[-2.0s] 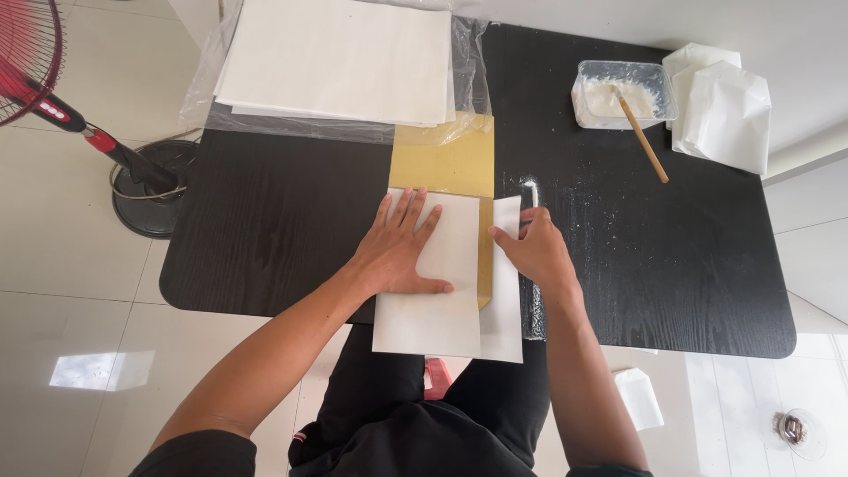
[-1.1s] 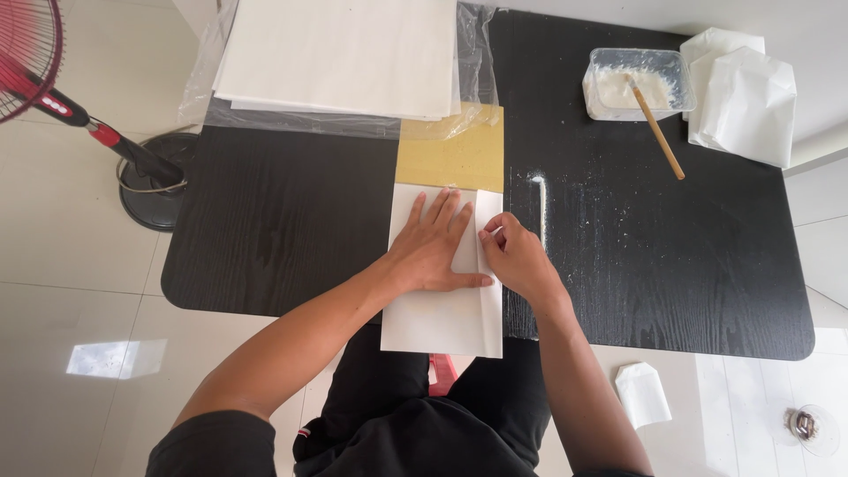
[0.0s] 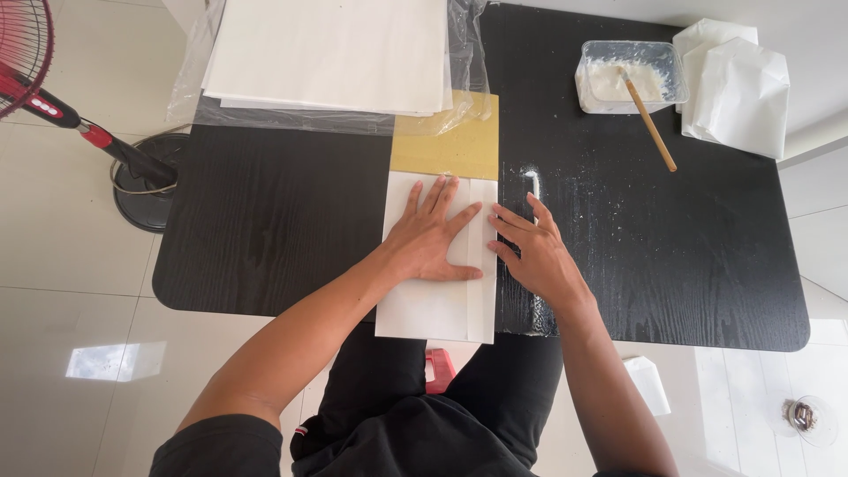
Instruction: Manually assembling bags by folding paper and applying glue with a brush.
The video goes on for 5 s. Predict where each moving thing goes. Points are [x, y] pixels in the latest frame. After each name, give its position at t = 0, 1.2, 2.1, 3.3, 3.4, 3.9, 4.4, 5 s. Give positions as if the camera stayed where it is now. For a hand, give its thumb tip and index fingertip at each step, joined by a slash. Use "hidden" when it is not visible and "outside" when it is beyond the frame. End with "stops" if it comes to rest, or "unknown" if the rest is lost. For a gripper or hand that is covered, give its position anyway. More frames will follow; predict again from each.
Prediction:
left hand: [489, 279]/[481, 208] [476, 274]/[477, 201] [479, 278]/[477, 200] [482, 237]/[474, 202] [483, 233]/[474, 202] [482, 232]/[475, 201] [471, 237]/[475, 184] [480, 266]/[499, 214]
right hand: [488, 244]/[490, 220] [477, 312]/[474, 285] [484, 275]/[485, 245] [429, 347]/[413, 297] [414, 339]/[394, 286] [401, 384]/[372, 301] [389, 432]/[366, 374] [545, 280]/[577, 254]

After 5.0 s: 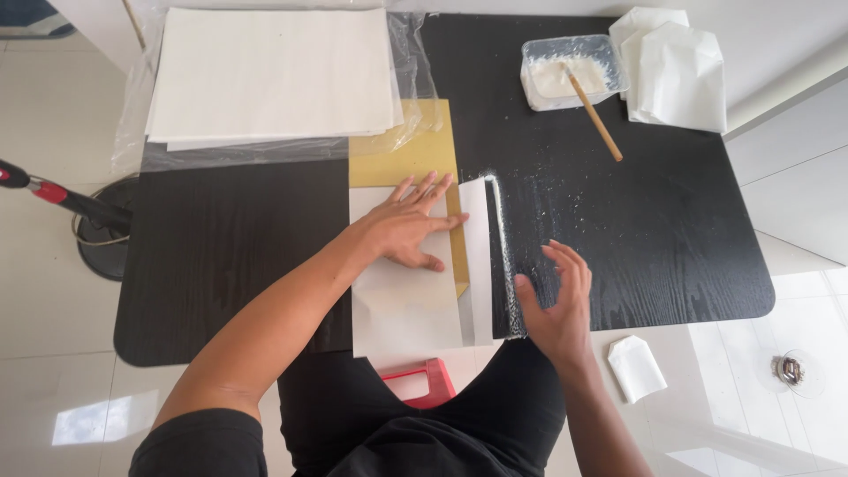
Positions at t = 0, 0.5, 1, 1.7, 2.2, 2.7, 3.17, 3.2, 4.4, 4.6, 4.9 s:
white paper sheet folded into a bag: [420, 268] [430, 266] [434, 260] stops
wooden-handled glue brush: [591, 113] [591, 113] [643, 80] [682, 79] [598, 103] [588, 105] [610, 122] [611, 130] [576, 195] [573, 197] [583, 196]
left hand: [453, 274]/[466, 219] [455, 267]/[471, 217] [456, 260]/[470, 216] [457, 256]/[481, 209] [459, 258]/[474, 213] stops
right hand: [518, 279]/[545, 249] [572, 138]/[617, 111] [630, 72]/[622, 67] [692, 74]/[660, 83] [588, 107]/[574, 119] [571, 120]/[558, 120] [577, 133]/[568, 137] [577, 136]/[568, 142] [546, 185]/[538, 187] [544, 192]/[539, 197] [554, 187]/[545, 189]

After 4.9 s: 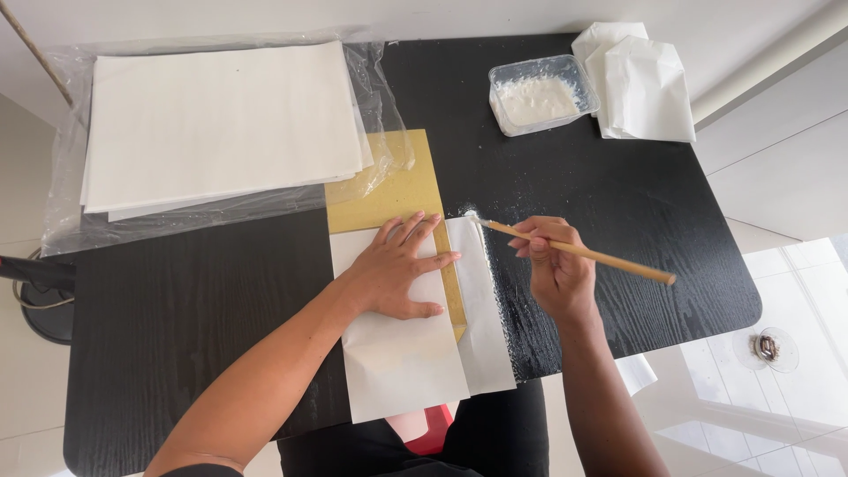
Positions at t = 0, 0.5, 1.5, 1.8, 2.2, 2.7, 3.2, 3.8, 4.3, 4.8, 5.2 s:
wooden-handled glue brush: [571, 248] [567, 244] [570, 243] [573, 242] [612, 259] [605, 291] [587, 281] [581, 281] [622, 313] [581, 317] [597, 317]
left hand: [442, 316]/[452, 261] [444, 314]/[454, 260] [441, 314]/[455, 262] [441, 313]/[455, 261] [441, 313]/[456, 260] [441, 314]/[455, 261] [441, 314]/[455, 260] [441, 314]/[458, 267] [440, 312]/[458, 265] [443, 316]/[459, 264] [446, 344]/[459, 264]
right hand: [538, 236]/[529, 237] [536, 242]/[527, 247] [532, 229]/[522, 231] [538, 239]/[529, 248] [567, 250]/[554, 252] [559, 274]/[552, 273] [543, 284]/[540, 291] [535, 279]/[530, 285] [565, 299]/[554, 304] [539, 329]/[533, 335] [557, 331]/[546, 345]

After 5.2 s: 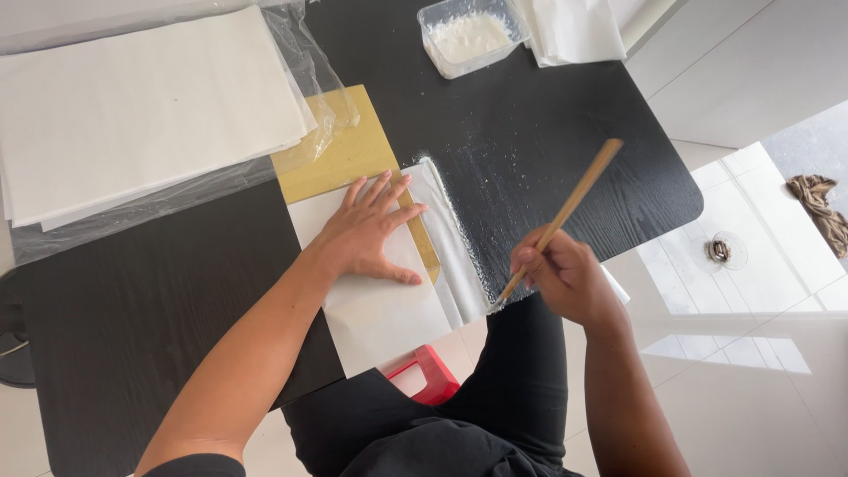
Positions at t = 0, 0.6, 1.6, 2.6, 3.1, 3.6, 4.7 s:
wooden-handled glue brush: [556, 225] outside [620, 120] [591, 239] [580, 270] [608, 279] [607, 281]
right hand: [522, 247]/[515, 263] outside [604, 113]/[583, 123] [550, 248]/[532, 250] [530, 262]/[522, 267] [552, 270]/[540, 273] [559, 293]/[546, 298]

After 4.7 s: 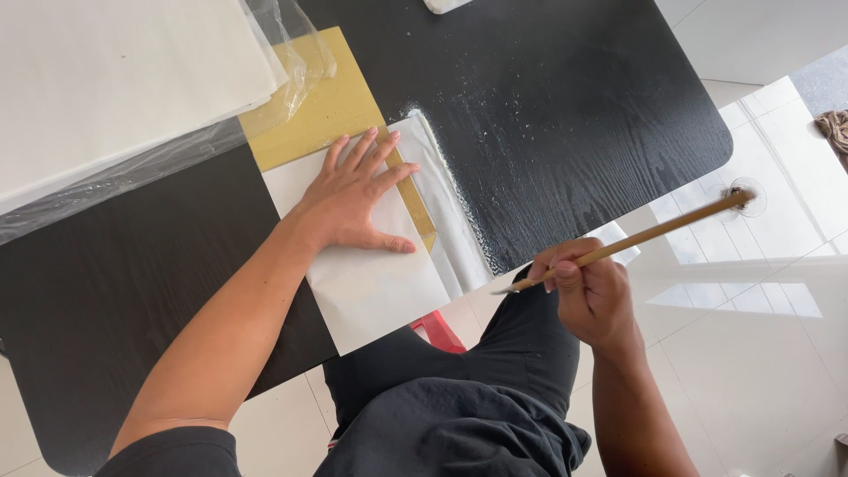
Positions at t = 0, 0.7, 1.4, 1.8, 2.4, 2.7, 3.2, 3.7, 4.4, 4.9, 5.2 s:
wooden-handled glue brush: [620, 245] [597, 225] [581, 211] [585, 210] [515, 101] [496, 69] [489, 72] [523, 147] [536, 190] [571, 204] [564, 198]
right hand: [565, 260]/[551, 265] [534, 232]/[524, 238] [526, 213]/[511, 217] [542, 236]/[529, 250] [485, 126]/[479, 144] [462, 94]/[458, 108] [448, 81]/[440, 89] [479, 151]/[469, 160] [506, 220]/[500, 234] [524, 206]/[511, 208] [522, 221]/[512, 231]

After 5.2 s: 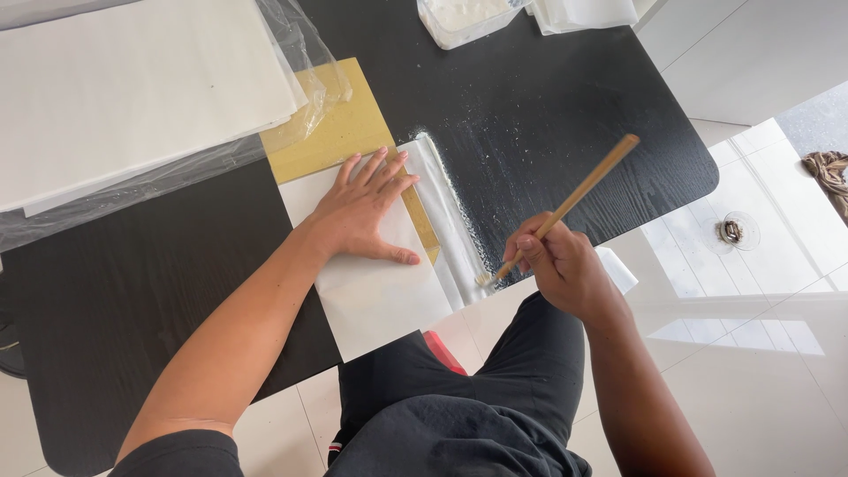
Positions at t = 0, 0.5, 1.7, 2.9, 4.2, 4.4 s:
wooden-handled glue brush: [560, 212] [541, 162] [509, 121] [554, 204] [607, 220] [605, 243]
right hand: [522, 233]/[512, 243] [509, 188]/[504, 206] [471, 118]/[458, 127] [524, 229]/[514, 245] [565, 243]/[544, 251] [556, 243]/[533, 243]

